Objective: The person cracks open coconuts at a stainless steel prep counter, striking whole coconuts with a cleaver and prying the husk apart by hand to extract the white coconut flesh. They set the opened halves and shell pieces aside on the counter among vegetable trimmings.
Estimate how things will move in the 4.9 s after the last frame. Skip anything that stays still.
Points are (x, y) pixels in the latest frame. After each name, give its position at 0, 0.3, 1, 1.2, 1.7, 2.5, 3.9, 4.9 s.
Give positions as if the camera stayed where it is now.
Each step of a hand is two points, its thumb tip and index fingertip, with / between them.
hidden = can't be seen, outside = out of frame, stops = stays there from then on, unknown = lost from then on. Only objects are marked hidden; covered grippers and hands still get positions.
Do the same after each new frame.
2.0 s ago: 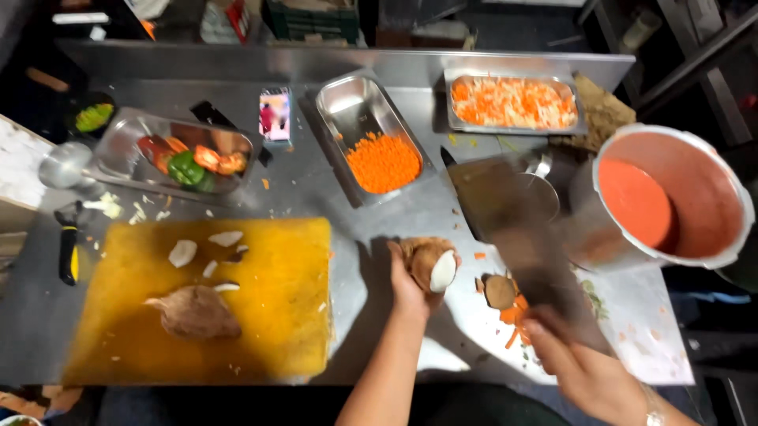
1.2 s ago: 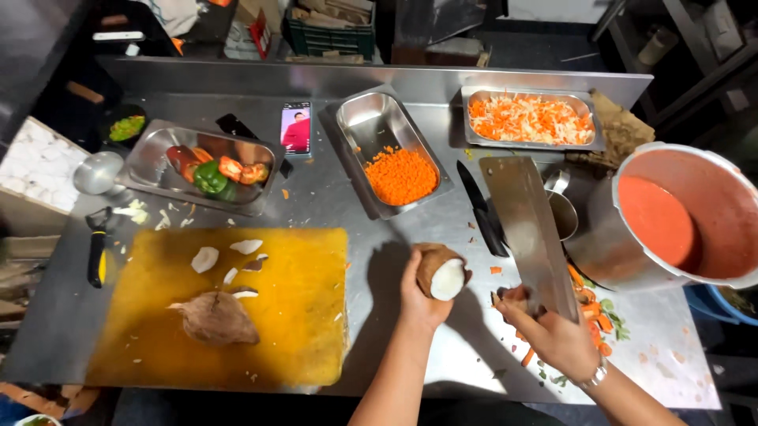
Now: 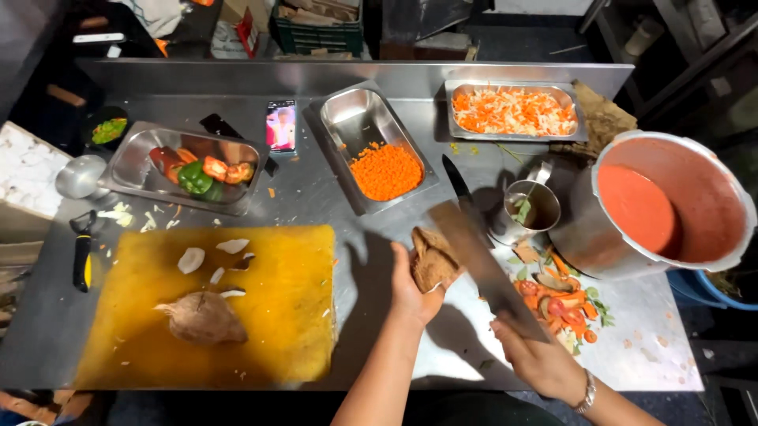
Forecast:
steel cleaver: (483, 270) (706, 310) (555, 269) (651, 258) (713, 227) (568, 221) (483, 279) (466, 283)
cracked coconut half with husk: (434, 260) (428, 255) (505, 364) (531, 389) (511, 350) (478, 286) (428, 258) (435, 264)
left hand: (393, 244)/(431, 234) (394, 240)/(425, 229) (430, 268)/(458, 268) (479, 298)/(484, 290) (576, 377)/(570, 351) (450, 288)/(448, 269) (394, 244)/(428, 236) (388, 253)/(432, 236)
right hand: (501, 318)/(501, 335) (599, 332)/(583, 354) (508, 310)/(507, 302) (553, 298)/(551, 306) (617, 276)/(615, 295) (497, 298)/(512, 293) (494, 339)/(505, 366) (501, 347)/(504, 350)

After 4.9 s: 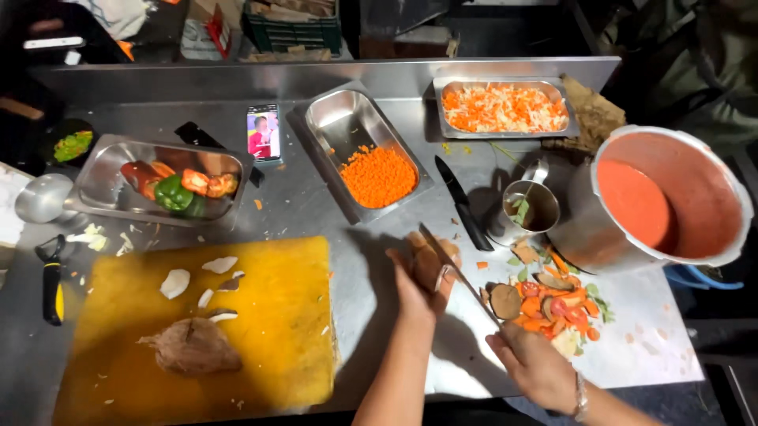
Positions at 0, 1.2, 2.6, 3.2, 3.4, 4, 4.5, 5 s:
steel cleaver: (464, 282) (475, 254) (560, 226) (495, 242) (459, 280) (431, 267) stops
cracked coconut half with husk: (431, 263) (436, 261) (423, 263) (403, 270) (396, 274) (456, 303) (479, 334) (497, 326)
left hand: (384, 256)/(427, 235) (410, 245)/(435, 236) (383, 248)/(422, 237) (366, 259)/(403, 247) (358, 269)/(398, 252) (466, 326)/(453, 278) (504, 354)/(485, 291) (519, 358)/(508, 299)
right hand: (504, 343)/(506, 346) (491, 313)/(494, 330) (529, 299)/(540, 341) (508, 299)/(513, 311) (506, 315)/(507, 296) (489, 328)/(467, 268) (512, 338)/(490, 305) (538, 339)/(507, 299)

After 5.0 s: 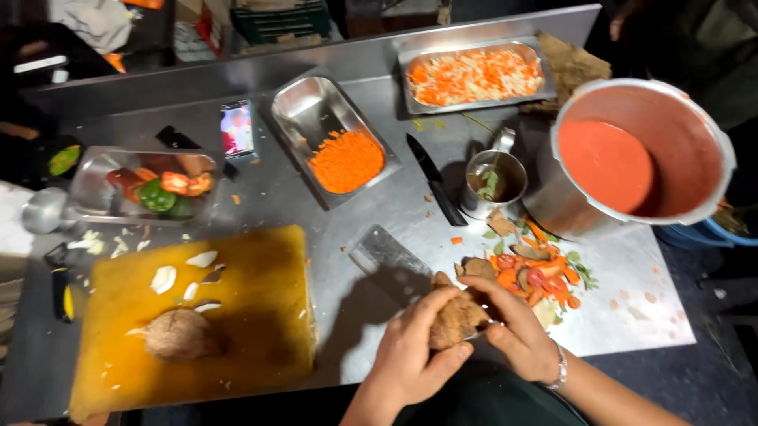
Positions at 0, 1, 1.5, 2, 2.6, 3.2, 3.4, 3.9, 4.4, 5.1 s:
cracked coconut half with husk: (455, 315) (466, 349) (458, 317) (465, 313) (459, 308) (464, 307) (464, 308) (475, 325) (488, 324) (480, 313)
left hand: (466, 347)/(454, 289) (458, 318)/(466, 320) (449, 294)/(450, 279) (453, 296)/(453, 282) (444, 304)/(444, 271) (441, 327)/(439, 267) (442, 328)/(440, 267) (469, 324)/(467, 285) (482, 328)/(476, 282) (470, 334)/(465, 279)
right hand: (484, 328)/(462, 287) (491, 398)/(479, 319) (455, 355)/(445, 312) (461, 362)/(456, 314) (465, 361)/(488, 327) (470, 345)/(492, 271) (476, 344)/(496, 269) (492, 373)/(499, 292) (538, 359)/(512, 285) (506, 321)/(491, 289)

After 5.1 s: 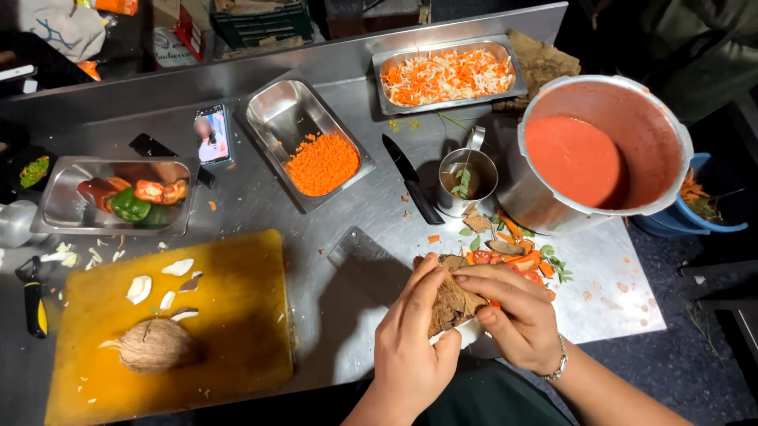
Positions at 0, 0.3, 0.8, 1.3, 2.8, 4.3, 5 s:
steel cleaver: (365, 260) (365, 260) (365, 260) (365, 260) (365, 260) (468, 218) (557, 212)
cracked coconut half with husk: (452, 303) (448, 299) (449, 316) (436, 300) (439, 284) (347, 283) (378, 259)
left hand: (444, 325)/(435, 270) (444, 315)/(432, 267) (443, 320)/(432, 274) (433, 315)/(422, 273) (424, 301)/(420, 253) (324, 283)/(347, 259) (343, 252)/(372, 238)
right hand: (478, 309)/(464, 279) (459, 326)/(461, 293) (455, 323)/(457, 304) (448, 309)/(451, 300) (438, 317)/(434, 263) (468, 301)/(465, 316) (505, 297)/(489, 304)

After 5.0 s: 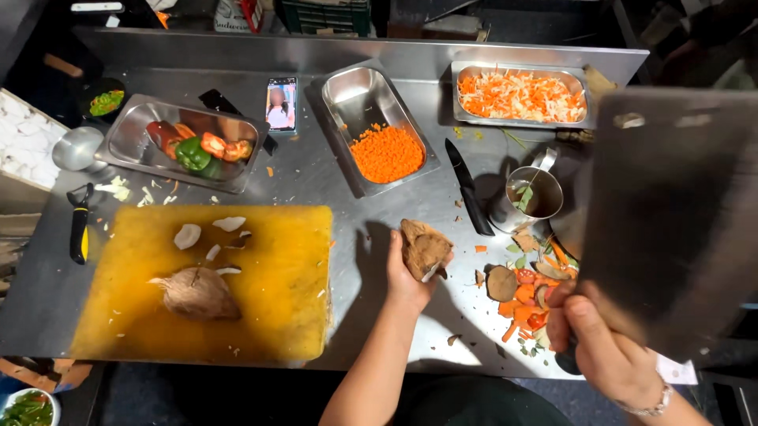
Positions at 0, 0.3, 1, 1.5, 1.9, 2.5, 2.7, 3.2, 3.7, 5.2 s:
steel cleaver: (675, 225) (547, 237) (504, 238) (511, 241) (472, 262) (528, 240) (502, 251) (469, 253) (694, 321) (687, 300)
cracked coconut half with husk: (424, 250) (419, 252) (418, 254) (417, 260) (418, 268) (412, 254) (418, 252) stops
left hand: (392, 235)/(421, 229) (396, 233)/(413, 231) (382, 235)/(416, 232) (377, 241)/(416, 239) (376, 247)/(426, 239) (377, 245)/(417, 230) (394, 243)/(413, 229) (395, 238)/(422, 229) (378, 235)/(415, 227) (377, 238)/(420, 230)
right hand: (581, 304)/(556, 308) (538, 301)/(525, 312) (497, 317)/(501, 332) (510, 317)/(523, 355) (493, 316)/(503, 340) (511, 305)/(513, 332) (500, 314)/(505, 337) (479, 314)/(493, 338) (547, 334)/(538, 333) (590, 306)/(570, 305)

